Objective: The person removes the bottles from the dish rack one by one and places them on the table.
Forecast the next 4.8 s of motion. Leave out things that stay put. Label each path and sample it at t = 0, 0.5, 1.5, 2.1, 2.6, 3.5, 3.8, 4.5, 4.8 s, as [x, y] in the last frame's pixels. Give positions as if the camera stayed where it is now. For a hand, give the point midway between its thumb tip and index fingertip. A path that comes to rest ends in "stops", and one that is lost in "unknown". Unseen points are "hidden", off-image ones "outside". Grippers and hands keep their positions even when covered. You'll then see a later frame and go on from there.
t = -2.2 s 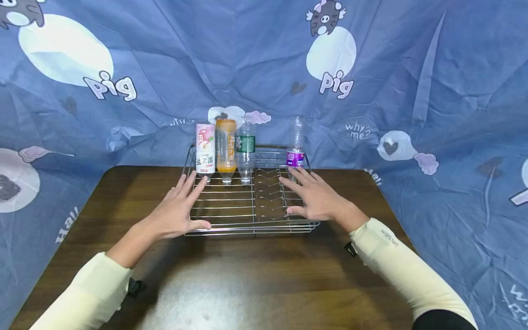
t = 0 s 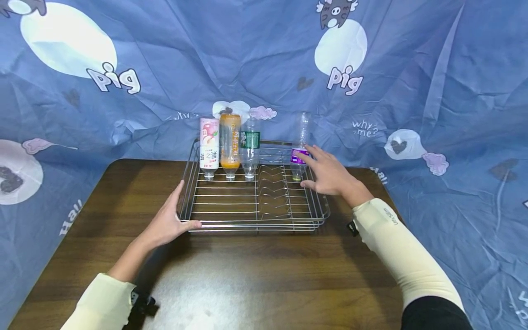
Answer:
right hand: [293, 167] [295, 165] [297, 164] [297, 163] [299, 161] [300, 157] [297, 154] [296, 149] [293, 149]

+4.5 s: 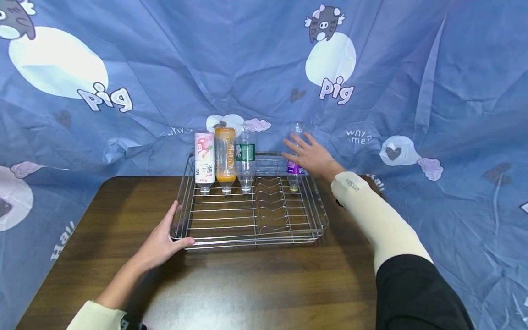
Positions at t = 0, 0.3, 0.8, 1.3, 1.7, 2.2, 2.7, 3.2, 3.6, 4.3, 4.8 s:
clear plastic bottle with purple label: [297, 157] [297, 157] [297, 157] [297, 157] [296, 157] [296, 157] [297, 155] [298, 152] [301, 153] [308, 151] [308, 156]
left hand: [187, 216] [186, 216] [187, 216] [187, 217] [187, 217] [187, 217] [187, 217] [186, 216] [187, 214] [188, 208] [192, 204]
right hand: [291, 159] [288, 159] [291, 157] [289, 157] [289, 158] [290, 158] [291, 156] [293, 155] [296, 156] [303, 153] [302, 156]

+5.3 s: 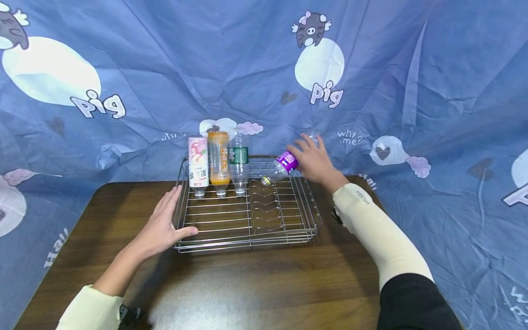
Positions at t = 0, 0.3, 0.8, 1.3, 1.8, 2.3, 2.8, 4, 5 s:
clear plastic bottle with purple label: [293, 159] [290, 159] [290, 158] [291, 154] [290, 151] [289, 149] [285, 150] [273, 153] [263, 163]
left hand: [192, 204] [196, 204] [198, 204] [200, 200] [202, 198] [205, 195] [215, 184] unknown
right hand: [289, 158] [287, 159] [287, 158] [289, 155] [287, 152] [284, 151] [281, 152] [267, 157] [259, 166]

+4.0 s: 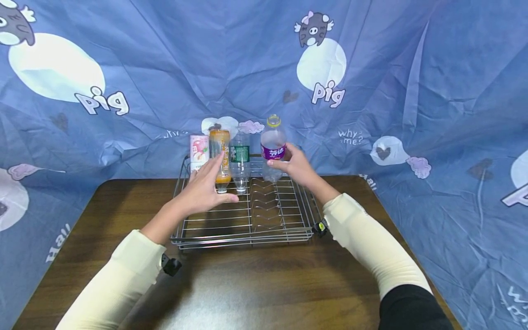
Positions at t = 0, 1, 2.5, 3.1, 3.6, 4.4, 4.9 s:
clear plastic bottle with purple label: [274, 152] [265, 161] [256, 166] [249, 172] [245, 175] [242, 178] [243, 179]
right hand: [268, 155] [260, 165] [252, 168] [246, 174] [242, 176] [239, 181] [239, 182]

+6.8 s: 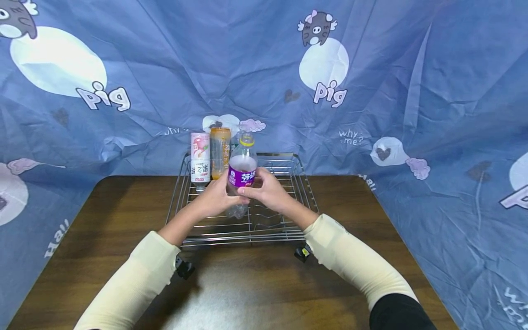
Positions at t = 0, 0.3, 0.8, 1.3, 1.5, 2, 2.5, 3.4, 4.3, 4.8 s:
clear plastic bottle with purple label: [242, 179] [240, 178] [237, 177] [235, 176] [232, 175] [225, 170] [219, 165] [217, 164] [213, 163] [205, 160]
left hand: [245, 184] [243, 184] [241, 183] [239, 182] [237, 181] [231, 177] [226, 171] [224, 171] [220, 171] [212, 167]
right hand: [239, 181] [240, 178] [250, 178] [256, 184] [260, 185] [269, 184] [279, 182] [290, 182] [296, 189] [295, 190]

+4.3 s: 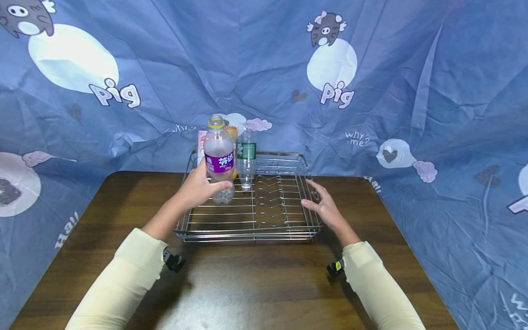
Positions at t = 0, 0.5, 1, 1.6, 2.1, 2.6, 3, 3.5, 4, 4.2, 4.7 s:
clear plastic bottle with purple label: [219, 161] [212, 158] [186, 146] [156, 146] [150, 149] [148, 153] [148, 160] [150, 165] [145, 170] stops
left hand: [227, 169] [219, 165] [196, 155] [170, 155] [164, 158] [162, 162] [161, 169] [161, 170] [157, 176] stops

